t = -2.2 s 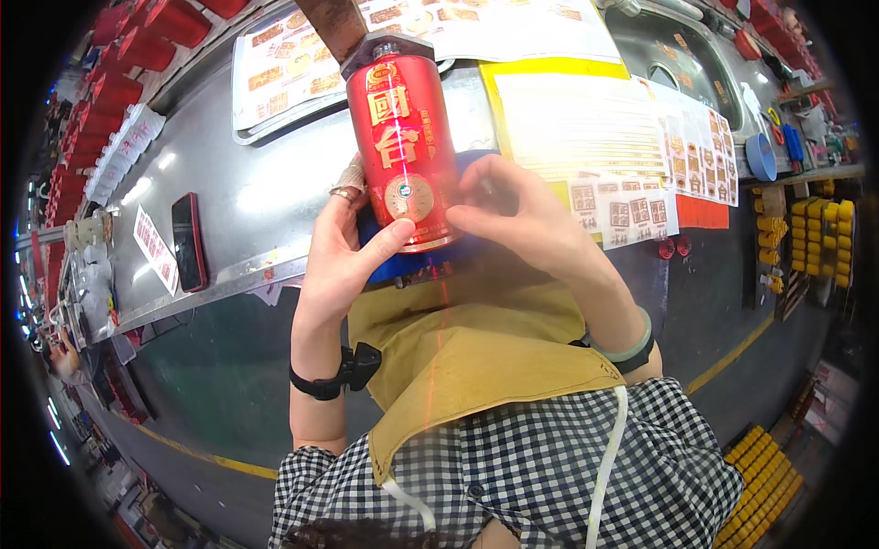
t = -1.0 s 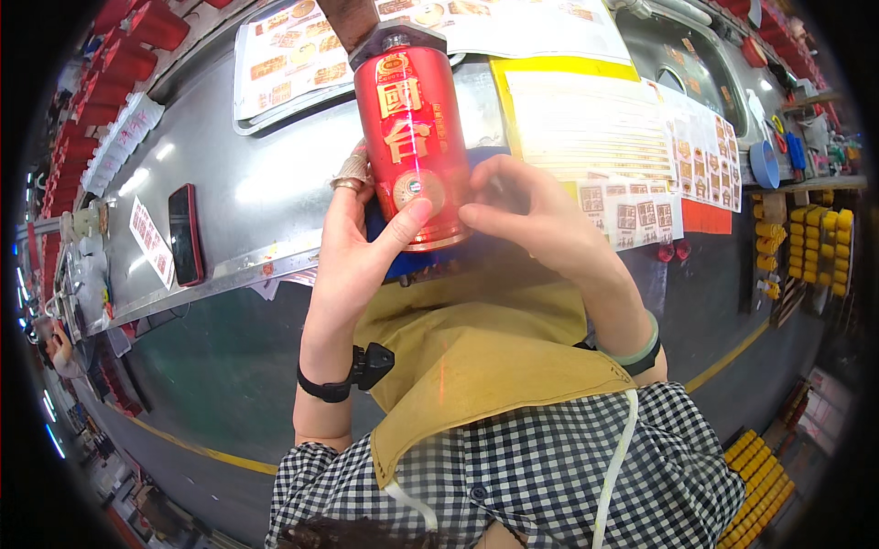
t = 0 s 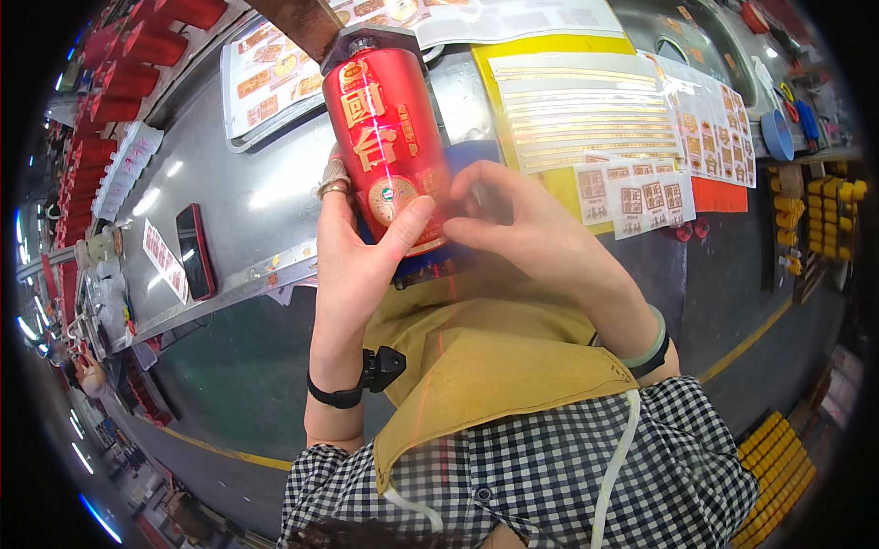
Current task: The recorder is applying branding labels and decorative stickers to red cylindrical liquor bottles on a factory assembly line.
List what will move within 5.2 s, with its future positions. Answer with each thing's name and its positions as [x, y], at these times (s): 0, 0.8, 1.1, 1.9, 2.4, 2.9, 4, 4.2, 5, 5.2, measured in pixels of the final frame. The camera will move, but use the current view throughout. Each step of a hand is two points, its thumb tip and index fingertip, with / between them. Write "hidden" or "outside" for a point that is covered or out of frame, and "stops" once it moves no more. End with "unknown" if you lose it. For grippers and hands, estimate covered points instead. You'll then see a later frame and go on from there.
black flat scraper: [486, 205] [500, 213] [491, 241] [481, 243] [496, 199] [465, 252] [485, 183] [489, 184] [506, 168] [514, 145]
left hand: [430, 195]/[378, 144] [428, 198]/[368, 138] [434, 201]/[358, 134] [445, 218]/[354, 140] [467, 251]/[346, 143] [452, 278]/[342, 173] [407, 225]/[352, 149] [409, 228]/[356, 149] [436, 238]/[432, 206] [426, 238]/[400, 201]
right hand: [445, 228]/[456, 203] [462, 236]/[478, 188] [489, 231]/[491, 208] [479, 230]/[479, 208] [506, 193]/[503, 158] [494, 274]/[477, 261] [425, 213]/[460, 126] [427, 213]/[462, 127] [509, 136]/[486, 105] [527, 123]/[502, 78]

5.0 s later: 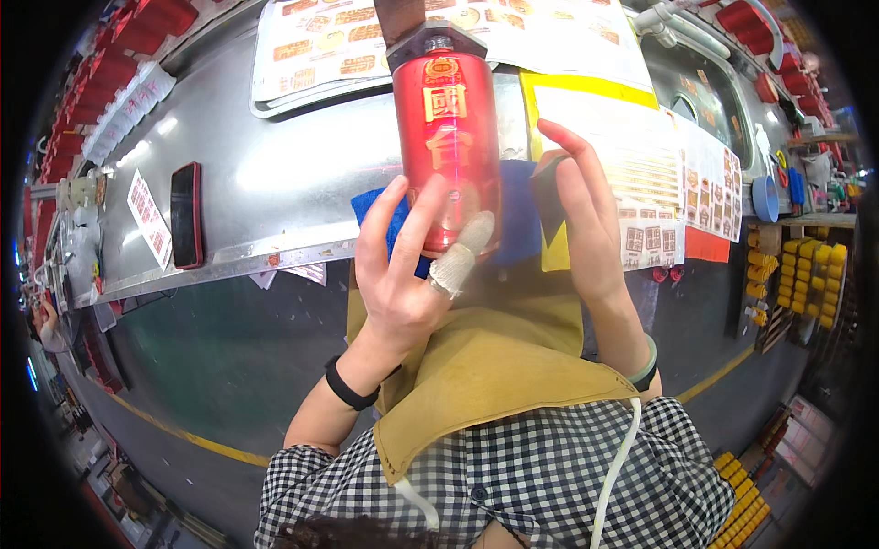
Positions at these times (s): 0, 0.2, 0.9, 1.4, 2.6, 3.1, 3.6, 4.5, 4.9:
black flat scraper: [549, 192] [561, 173] [561, 146] [547, 156] hidden [465, 130] [451, 290] hidden hidden
left hand: [462, 245]/[477, 213] [454, 243]/[447, 202] [451, 237]/[456, 197] [442, 237]/[414, 181] [446, 243]/[405, 185] [463, 242]/[397, 163] [451, 248]/[410, 164] [455, 243]/[393, 159] [466, 241]/[398, 156]
right hand: [562, 165]/[539, 131] [579, 157]/[563, 111] [571, 144]/[572, 91] [556, 163]/[548, 134] [473, 268]/[456, 266] [500, 156]/[490, 141] [489, 277]/[470, 273] [500, 200]/[488, 183] [505, 169]/[496, 158]

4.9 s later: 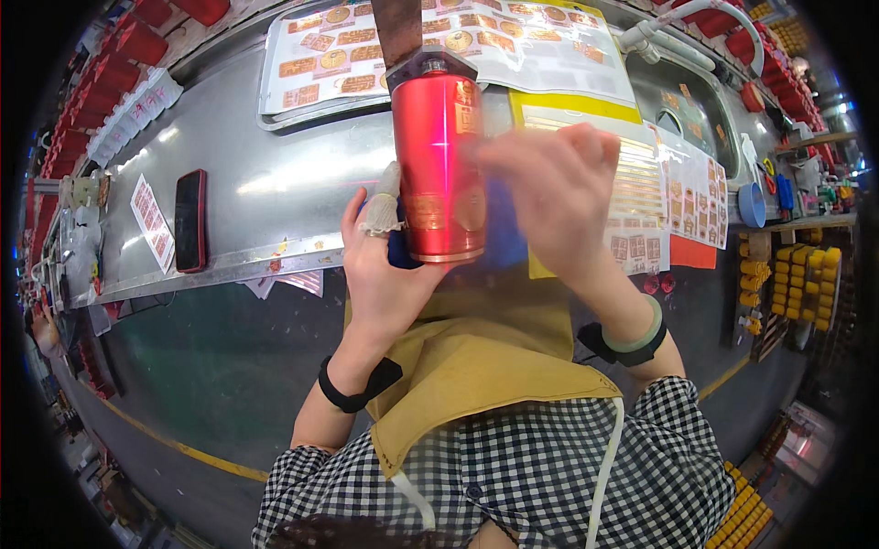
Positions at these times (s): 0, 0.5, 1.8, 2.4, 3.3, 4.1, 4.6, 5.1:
red liquor bottle with gold decals: [439, 165] [441, 164] [439, 164] [444, 161] [445, 164] [439, 153] [409, 159] [391, 159]
black flat scraper: hidden [540, 150] hidden [435, 206] hidden [499, 144] [492, 167] [469, 171]
left hand: [458, 250]/[397, 169] [442, 248]/[452, 193] [456, 250]/[399, 181] [452, 255]/[394, 183] [462, 250]/[401, 176] [438, 236]/[447, 196] [394, 238]/[387, 203] [389, 239]/[365, 203]
right hand: [494, 180]/[485, 170] [533, 154]/[544, 134] [470, 171]/[461, 149] [471, 232]/[458, 219] [458, 294]/[443, 281] [484, 162]/[508, 140] [488, 180]/[507, 159] [461, 189]/[483, 167]

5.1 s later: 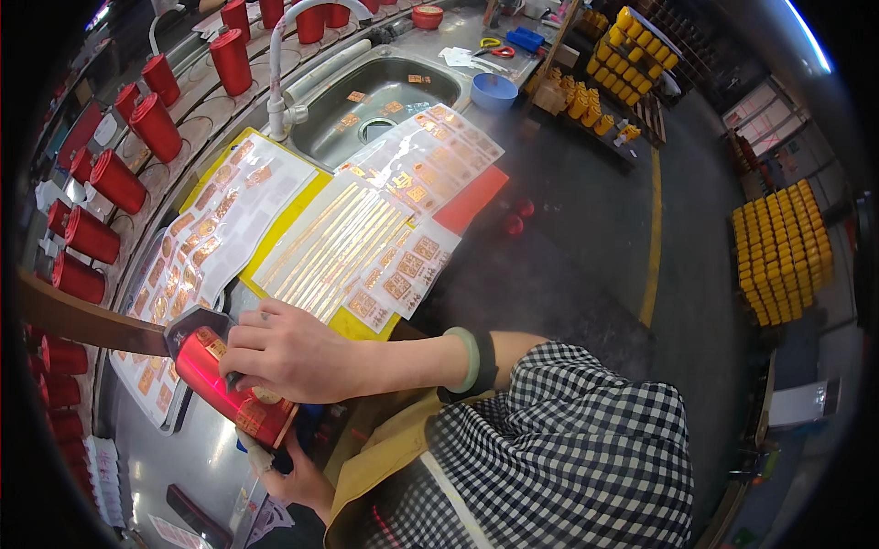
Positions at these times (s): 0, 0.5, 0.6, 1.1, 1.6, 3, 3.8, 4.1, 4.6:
red liquor bottle with gold decals: [231, 387] [214, 375] [235, 399] [241, 382] [244, 380] [241, 378] stops
black flat scraper: [236, 379] [236, 389] [235, 391] [235, 400] [235, 395] [323, 358] [305, 358] [299, 361] hidden
left hand: [280, 430]/[245, 425] [283, 425]/[225, 431] [288, 417]/[219, 436] [300, 417]/[226, 419] [305, 415]/[226, 408] [305, 425]/[313, 414] [295, 431]/[256, 415] [294, 428]/[250, 402] [301, 430]/[258, 420]
right hand: [248, 389]/[236, 372] [256, 427]/[252, 423] [218, 387]/[211, 379] [261, 394]/[248, 399] [251, 382]/[236, 387] [318, 349]/[309, 335] [294, 345]/[283, 331] [286, 345]/[273, 321] [265, 386]/[244, 390]

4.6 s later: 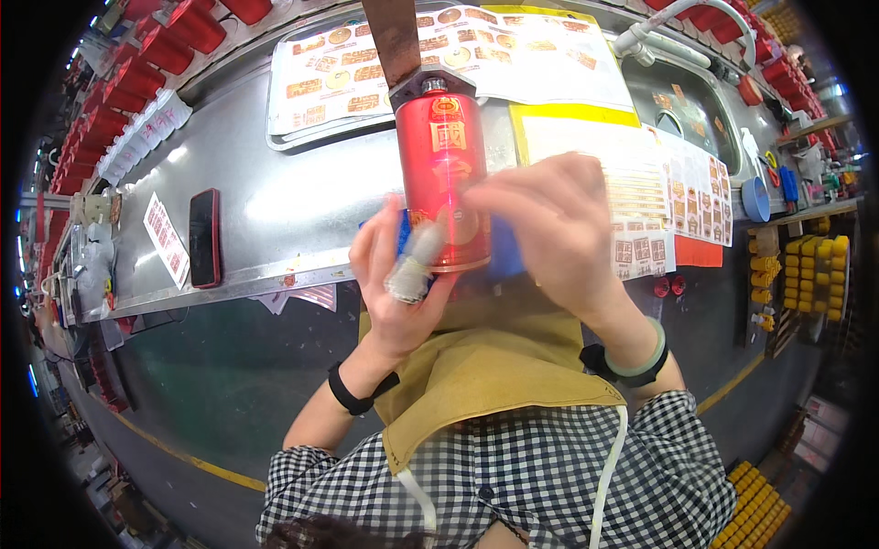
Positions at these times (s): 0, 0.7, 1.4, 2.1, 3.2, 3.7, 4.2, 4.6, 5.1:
black flat scraper: hidden hidden [535, 156] [540, 176] [542, 180] [473, 188] [422, 285] [437, 272] [438, 263]
left hand: [445, 267]/[436, 225] [448, 261]/[389, 189] [447, 260]/[457, 243] [462, 271]/[431, 235] [460, 271]/[456, 237] [458, 270]/[444, 241] [448, 263]/[402, 201] [444, 266]/[399, 200] [453, 252]/[408, 193]
right hand: [503, 211]/[488, 194] [480, 200]/[468, 189] [532, 164]/[538, 136] [537, 182]/[545, 156] [542, 185]/[550, 157] [501, 199]/[493, 182] [457, 284]/[442, 274] [472, 260]/[454, 252] [492, 163]/[489, 148]

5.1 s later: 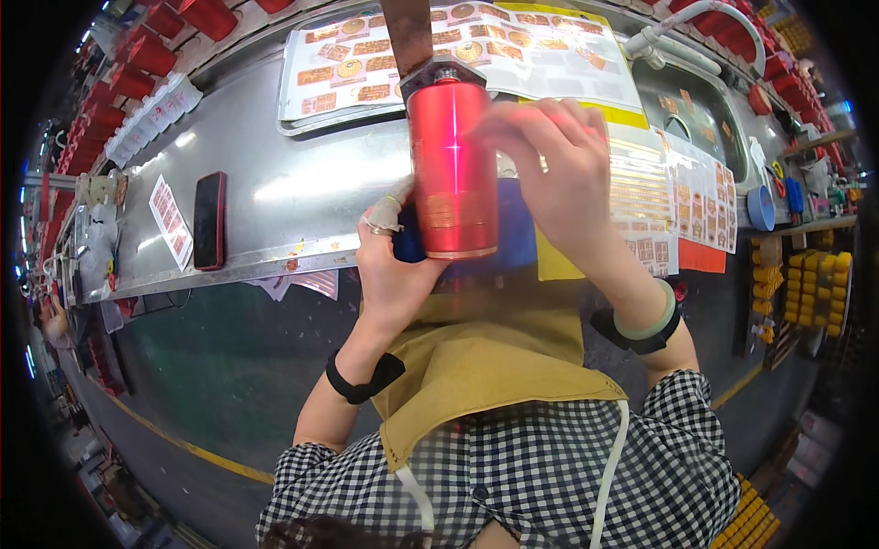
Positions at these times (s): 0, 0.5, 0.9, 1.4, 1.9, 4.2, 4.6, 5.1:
red liquor bottle with gold decals: [453, 165] [453, 165] [453, 165] [449, 167] [453, 170] [433, 181] [439, 176] [446, 174]
black flat scraper: [439, 250] [440, 241] [441, 234] [518, 104] hidden hidden [559, 235] hidden
right hand: [498, 153]/[495, 138] [470, 264]/[457, 255] [470, 243]/[463, 227] [511, 113]/[519, 99] [480, 311]/[465, 298] [473, 139]/[457, 126] [539, 249]/[544, 217] [651, 151]/[656, 155]

